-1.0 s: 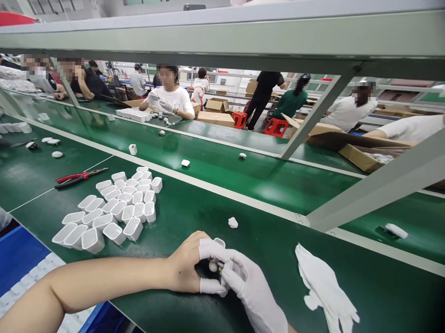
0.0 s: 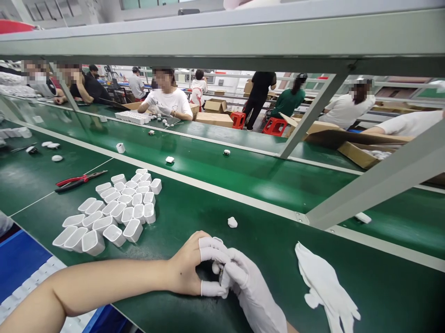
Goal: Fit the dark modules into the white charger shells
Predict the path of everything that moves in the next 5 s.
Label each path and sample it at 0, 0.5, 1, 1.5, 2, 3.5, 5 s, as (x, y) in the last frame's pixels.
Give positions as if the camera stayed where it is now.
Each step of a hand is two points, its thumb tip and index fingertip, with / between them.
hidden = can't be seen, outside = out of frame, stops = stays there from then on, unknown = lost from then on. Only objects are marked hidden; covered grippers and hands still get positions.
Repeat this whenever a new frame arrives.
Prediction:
white charger shell: (218, 240) hidden hidden hidden hidden hidden (214, 251)
dark module with white pad: (222, 273) (221, 264) (222, 268) (218, 273) (220, 271) (222, 271) (225, 249)
left hand: (228, 293)/(231, 263) (224, 281)/(229, 250) (224, 288)/(228, 254) (225, 290)/(230, 259) (226, 289)/(228, 257) (226, 292)/(227, 256) (218, 268)/(218, 243)
right hand: (220, 258)/(221, 271) (224, 254)/(223, 269) (228, 254)/(230, 281) (220, 256)/(218, 275) (216, 258)/(218, 269) (217, 271)/(211, 266) (225, 255)/(225, 234)

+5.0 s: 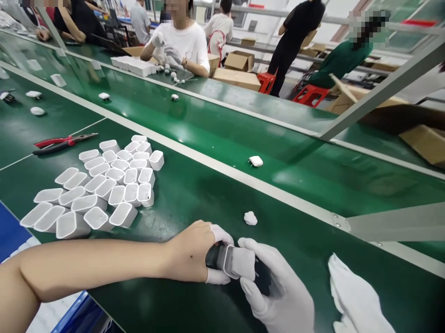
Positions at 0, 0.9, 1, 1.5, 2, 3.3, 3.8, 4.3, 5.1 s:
white charger shell: (225, 260) (224, 260) (224, 260) (226, 261) (226, 260) (226, 266) (228, 269) (223, 253) (229, 262)
dark module with white pad: (243, 263) (233, 263) (233, 263) (232, 261) (231, 260) (233, 276) hidden hidden (235, 267)
left hand: (227, 279)/(231, 248) (226, 281)/(231, 249) (226, 281)/(231, 248) (231, 280)/(234, 252) (228, 278)/(236, 253) (223, 281)/(226, 252) (221, 290)/(223, 260) (226, 274)/(215, 248) (225, 280)/(238, 258)
right hand: (240, 270)/(245, 243) (232, 268)/(235, 246) (230, 269)/(234, 247) (240, 278)/(236, 270) (241, 267)/(231, 272) (234, 273)/(227, 261) (236, 298)/(214, 291) (233, 276)/(222, 262) (251, 300)/(230, 269)

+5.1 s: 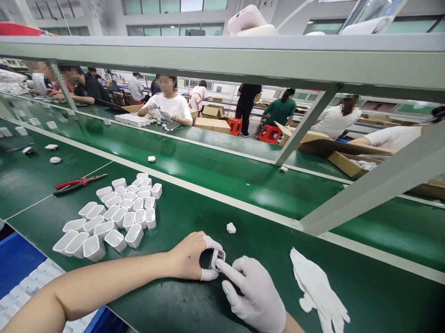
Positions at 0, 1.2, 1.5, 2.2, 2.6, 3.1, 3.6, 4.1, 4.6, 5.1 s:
small scrap of white pad: hidden (232, 297) (232, 297) (230, 229) hidden hidden hidden hidden hidden hidden
right hand: (231, 273)/(216, 256) (227, 263)/(215, 265) (239, 249)/(227, 251) (234, 226)/(231, 231) (233, 240)/(228, 229) (218, 277)/(211, 257) (221, 275)/(212, 259) (221, 264)/(216, 251) (221, 265)/(216, 268) (233, 223)/(231, 230)

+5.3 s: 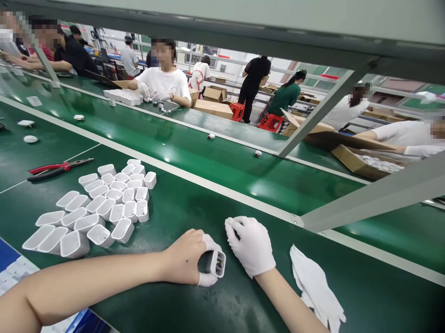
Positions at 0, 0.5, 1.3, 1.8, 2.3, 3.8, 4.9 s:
right hand: (229, 224)/(226, 226) (238, 266)/(225, 258) (233, 285)/(217, 272) (224, 270)/(213, 264) (219, 264)/(214, 253) (238, 233)/(235, 222) (217, 266)/(221, 278)

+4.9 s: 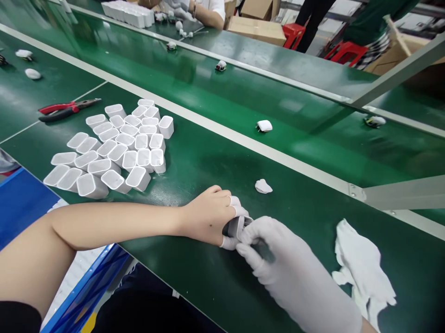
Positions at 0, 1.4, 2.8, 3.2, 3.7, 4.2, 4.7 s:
dark module with white pad: (264, 126) (240, 128) (220, 159) stops
left hand: (239, 241)/(245, 218) (243, 130)/(235, 126) (244, 245)/(252, 218) (247, 246)/(249, 218) (246, 246)/(251, 219) stops
right hand: (248, 232)/(251, 244) (290, 198)/(277, 183) (280, 223)/(266, 219) (270, 228)/(254, 226) (270, 236)/(252, 234) (267, 239)/(252, 245) (265, 245)/(252, 252)

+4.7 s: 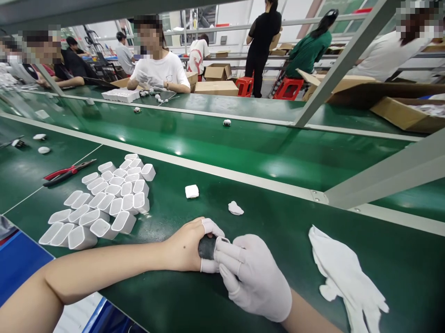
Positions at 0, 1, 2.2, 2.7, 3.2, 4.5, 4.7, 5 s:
white charger shell: (220, 248) (219, 248) (215, 247) (214, 249) (213, 249) (212, 250) stops
dark module with white pad: hidden (219, 245) (225, 248) (226, 249) (225, 249) (223, 251) stops
left hand: (220, 267)/(222, 242) (214, 258)/(227, 238) (213, 247)/(226, 228) (214, 250)/(226, 234) (216, 254)/(225, 234) (218, 260)/(228, 237) stops
right hand: (226, 262)/(221, 273) (241, 235)/(231, 237) (222, 232)/(221, 234) (223, 235)/(219, 238) (227, 238)/(219, 236) (229, 240)/(225, 238) stops

